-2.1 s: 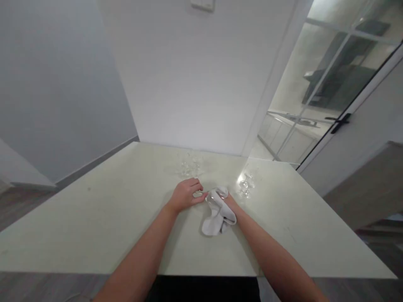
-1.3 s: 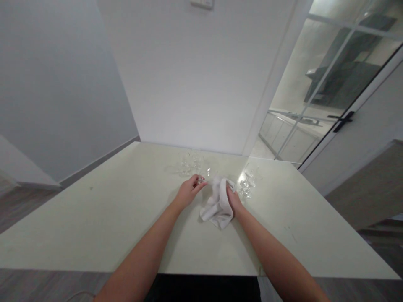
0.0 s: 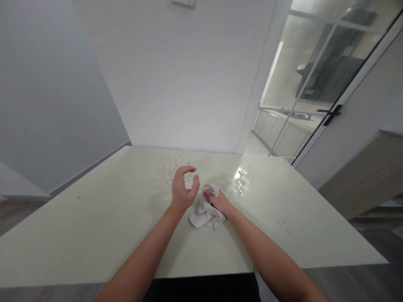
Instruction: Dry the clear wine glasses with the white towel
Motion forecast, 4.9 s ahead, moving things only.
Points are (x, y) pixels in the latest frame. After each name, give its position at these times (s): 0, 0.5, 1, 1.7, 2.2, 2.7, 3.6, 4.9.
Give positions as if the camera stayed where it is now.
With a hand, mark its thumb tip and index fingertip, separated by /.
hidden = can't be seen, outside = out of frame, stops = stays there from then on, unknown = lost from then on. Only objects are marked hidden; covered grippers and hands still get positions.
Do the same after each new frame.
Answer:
white towel: (207, 211) (216, 217) (213, 218) (204, 212) (200, 203) (209, 206) (207, 200) (213, 201)
clear wine glass: (188, 180) (241, 171) (244, 171) (244, 171) hidden hidden hidden hidden
clear wine glass: hidden hidden hidden (191, 166) (245, 182) (208, 173) (207, 187) (212, 192)
left hand: (197, 177)/(194, 168) (251, 170)/(247, 169) (247, 163)/(240, 149) (202, 171)/(187, 160) (253, 193)/(244, 179) (214, 177)/(206, 161) (207, 187)/(203, 188) (209, 192)/(208, 194)
right hand: (205, 191)/(203, 193) (205, 195)/(201, 193) (203, 195)/(202, 194) (201, 193)/(201, 197) (200, 195)/(203, 194) (221, 178)/(205, 182) (215, 183)/(215, 180) (221, 178)/(214, 184)

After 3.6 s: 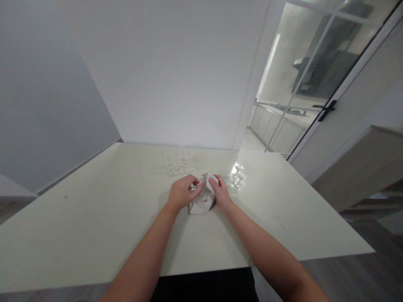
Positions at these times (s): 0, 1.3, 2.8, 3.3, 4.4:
white towel: (203, 197) (209, 198) (211, 212) (203, 198) (209, 220)
clear wine glass: (203, 185) (209, 190) (210, 190) (207, 180) (201, 181)
left hand: (203, 185)/(199, 186) (205, 189)/(203, 192) (202, 187)/(198, 193) (199, 177)/(197, 183) (203, 181)/(203, 175)
right hand: (211, 180)/(211, 178) (217, 176)/(210, 182) (205, 190)/(206, 194) (213, 179)/(204, 180) (197, 197)/(197, 203)

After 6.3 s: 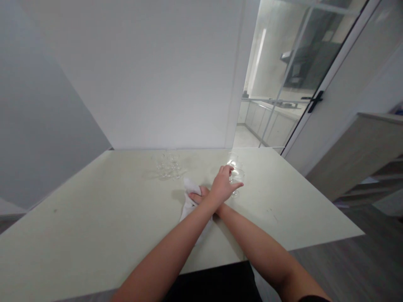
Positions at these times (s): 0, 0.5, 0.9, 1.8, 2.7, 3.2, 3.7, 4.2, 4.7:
white towel: (190, 201) (201, 226) (198, 216) (200, 215) (200, 214) (203, 187) (212, 179) (201, 184) (201, 191)
clear wine glass: (236, 179) (232, 186) stops
clear wine glass: hidden hidden (158, 171) (167, 174) (180, 173) (201, 179) (199, 184) (200, 187) (200, 191)
left hand: (242, 185)/(235, 172) (227, 176)/(216, 162) (170, 173)/(152, 166) (176, 175)/(162, 171) (185, 177)/(183, 178) (201, 189)/(194, 190) (197, 190)/(191, 191) (198, 193)/(194, 191) (197, 197)/(196, 193)
right hand: (189, 196)/(194, 196) (190, 196)/(191, 194) (193, 196)/(192, 197) (193, 196)/(192, 196) (198, 185)/(194, 189) (219, 171)/(207, 168) (224, 172)/(214, 168) (199, 186)/(206, 171) (202, 182)/(205, 177)

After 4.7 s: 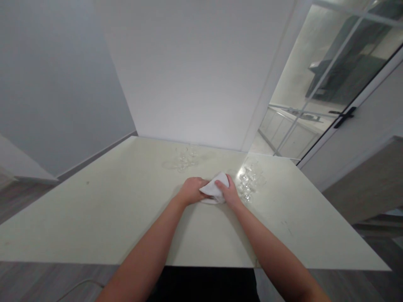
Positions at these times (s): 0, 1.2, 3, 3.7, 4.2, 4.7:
white towel: (215, 189) (213, 193) (218, 200) (220, 198) (211, 202) (226, 181)
clear wine glass: (213, 189) (212, 189) (214, 186) (213, 182) (214, 183) (205, 174)
left hand: (210, 195)/(209, 190) (208, 192)/(208, 194) (203, 174)/(202, 180) (199, 170)/(200, 176) (201, 171)/(202, 177) unknown
right hand: (217, 180)/(219, 176) (214, 188)/(218, 177) (214, 188)/(214, 188) (225, 181)/(214, 186) (212, 193)/(212, 187) (229, 174)/(220, 176)

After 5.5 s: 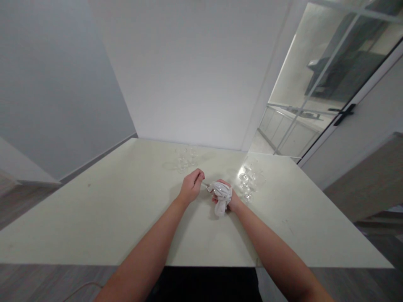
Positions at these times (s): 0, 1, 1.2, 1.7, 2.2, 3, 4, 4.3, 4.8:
white towel: (222, 197) (219, 200) (220, 202) (222, 200) (212, 197) (210, 199) (211, 223) stops
clear wine glass: (213, 188) (212, 190) (214, 189) (212, 188) (214, 182) (215, 183) (215, 180) (226, 175) (234, 170)
left hand: (203, 175)/(203, 181) (201, 173)/(202, 179) (200, 172)/(202, 178) (198, 170)/(199, 177) (208, 175)/(205, 180) (208, 193)/(211, 194) (215, 189)/(215, 186) (219, 185)/(223, 181) (224, 183)/(230, 178)
right hand: (214, 191)/(215, 188) (212, 193)/(215, 193) (210, 196)/(212, 196) (212, 193)/(214, 195) (216, 185)/(216, 181) (212, 188)/(214, 183) (208, 212)/(209, 206) stops

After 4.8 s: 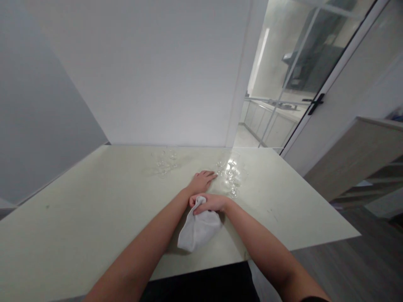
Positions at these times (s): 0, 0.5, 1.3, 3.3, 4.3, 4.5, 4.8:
white towel: (198, 226) (197, 214) (189, 178) (207, 181) (200, 189) stops
left hand: (211, 181)/(217, 176) (200, 173)/(203, 171) (184, 175)/(183, 179) (213, 204)/(215, 203) (170, 169)/(136, 162) (172, 170)/(144, 161) (171, 170)/(148, 162)
right hand: (194, 217)/(195, 210) (195, 198)/(196, 195) (200, 184)/(207, 174) unknown

